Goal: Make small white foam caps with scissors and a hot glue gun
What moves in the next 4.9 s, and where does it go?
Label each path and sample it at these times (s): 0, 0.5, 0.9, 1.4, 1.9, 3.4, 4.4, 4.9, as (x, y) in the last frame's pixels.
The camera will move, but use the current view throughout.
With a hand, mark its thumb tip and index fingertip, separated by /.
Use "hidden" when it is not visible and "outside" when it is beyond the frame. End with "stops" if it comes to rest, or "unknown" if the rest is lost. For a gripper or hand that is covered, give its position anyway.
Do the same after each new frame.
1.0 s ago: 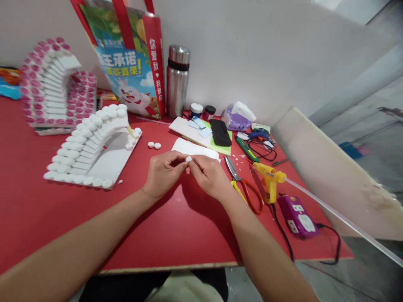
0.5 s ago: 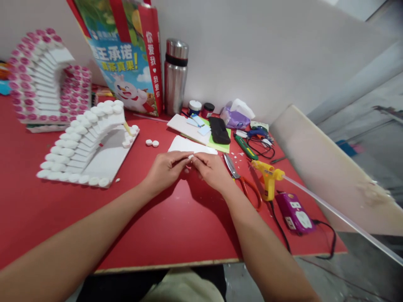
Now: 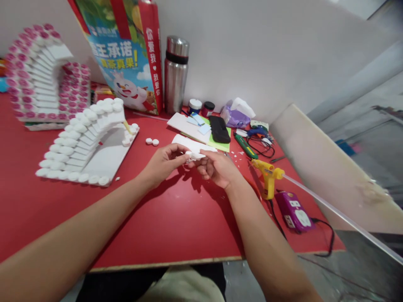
right hand: (198, 150)/(192, 156) (199, 148)/(194, 154) (193, 159)/(190, 149) (193, 159)/(191, 159) (196, 148)/(196, 146) (191, 153)/(193, 156) (187, 156)/(193, 160) (189, 153)/(191, 157)

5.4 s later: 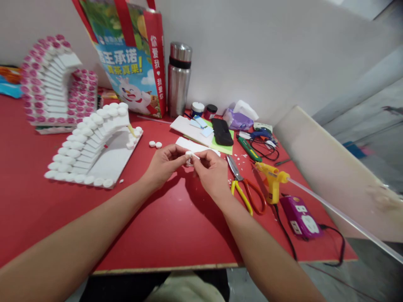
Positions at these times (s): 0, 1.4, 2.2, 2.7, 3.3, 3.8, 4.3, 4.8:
small white foam cap with strip: (190, 155) (189, 167) (197, 159) (192, 159) (193, 160) (190, 162) (187, 166) (186, 169)
left hand: (194, 157)/(190, 156) (196, 174)/(194, 162) (196, 160)/(198, 162) (190, 159)/(192, 161) (195, 160)/(195, 162) (191, 159)/(189, 162) (189, 164)/(188, 166) (188, 167)/(186, 170)
right hand: (192, 156)/(192, 160) (191, 167)/(189, 172) (200, 151)/(201, 159) (198, 155)/(198, 156) (194, 158)/(198, 162) (196, 162)/(190, 157) (194, 166)/(189, 165) (192, 167)/(189, 168)

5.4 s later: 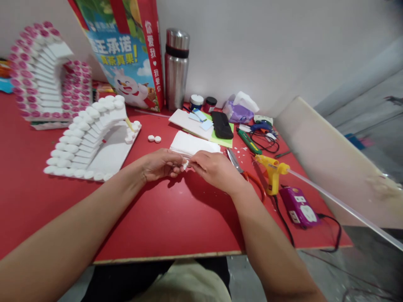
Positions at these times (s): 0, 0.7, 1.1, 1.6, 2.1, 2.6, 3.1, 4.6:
small white foam cap with strip: (186, 164) (185, 161) (187, 155) (190, 151) (191, 152) (191, 153) (195, 155) (177, 140)
yellow hot glue gun: (273, 169) (273, 169) (273, 169) (273, 169) (273, 169) (273, 169) (273, 169) (223, 143)
left hand: (187, 164)/(186, 165) (185, 161)/(185, 161) (186, 151)/(186, 153) (193, 153)/(193, 153) (194, 154)/(195, 152) (194, 152)/(193, 153) (191, 153)/(191, 154) (180, 138)/(179, 140)
right hand: (192, 164)/(190, 164) (194, 163)/(191, 165) (192, 149)/(195, 146) (191, 150)/(194, 151) (192, 149)/(195, 152) (191, 151)/(196, 153) (203, 141)/(201, 149) (212, 148)/(209, 158)

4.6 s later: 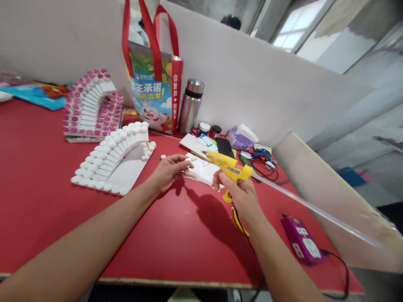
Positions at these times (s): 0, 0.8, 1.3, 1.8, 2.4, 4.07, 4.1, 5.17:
yellow hot glue gun: (229, 169) (218, 177) (218, 177) (218, 177) (219, 177) (218, 179) (218, 179) (223, 176)
right hand: (221, 173)/(217, 182) (209, 181)/(211, 194) unknown

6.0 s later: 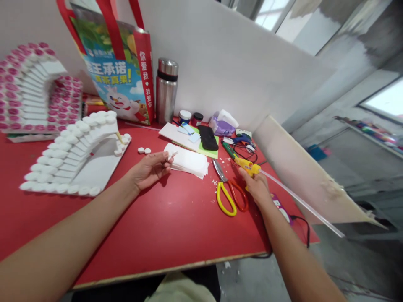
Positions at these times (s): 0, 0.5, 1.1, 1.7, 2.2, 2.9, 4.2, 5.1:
small white foam cap with strip: (171, 157) (177, 158) (180, 162) (181, 163) (181, 163) (182, 163) (178, 162) (175, 161)
left hand: (171, 155)/(169, 156) (176, 157)/(176, 158) (181, 160)/(178, 162) (181, 163)/(178, 164) (182, 163)/(179, 164) (181, 162)/(179, 164) (183, 164)/(178, 162) (180, 163)/(174, 161)
right hand: (240, 168)/(241, 173) (247, 186)/(253, 180) (188, 160)/(186, 159) (185, 163)/(186, 163) (184, 163)/(186, 163) (185, 162)/(186, 163) (183, 167)/(178, 165) (181, 170)/(173, 161)

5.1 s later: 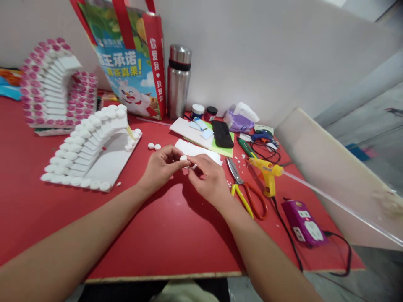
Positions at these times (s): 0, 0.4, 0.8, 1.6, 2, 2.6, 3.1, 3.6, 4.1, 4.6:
left hand: (190, 162)/(183, 159) (187, 160)/(186, 155) (190, 162)/(185, 159) (188, 159)/(183, 158) (184, 152)/(180, 157) (183, 149)/(177, 157) (188, 158)/(185, 158) (191, 165)/(192, 158) stops
right hand: (191, 169)/(182, 159) (190, 170)/(182, 157) (193, 165)/(186, 158) (200, 161)/(194, 160) (192, 164)/(188, 161) (188, 167)/(188, 157) (189, 162)/(190, 158) (192, 160)/(191, 159) (189, 163)/(190, 162) (189, 163)/(192, 160)

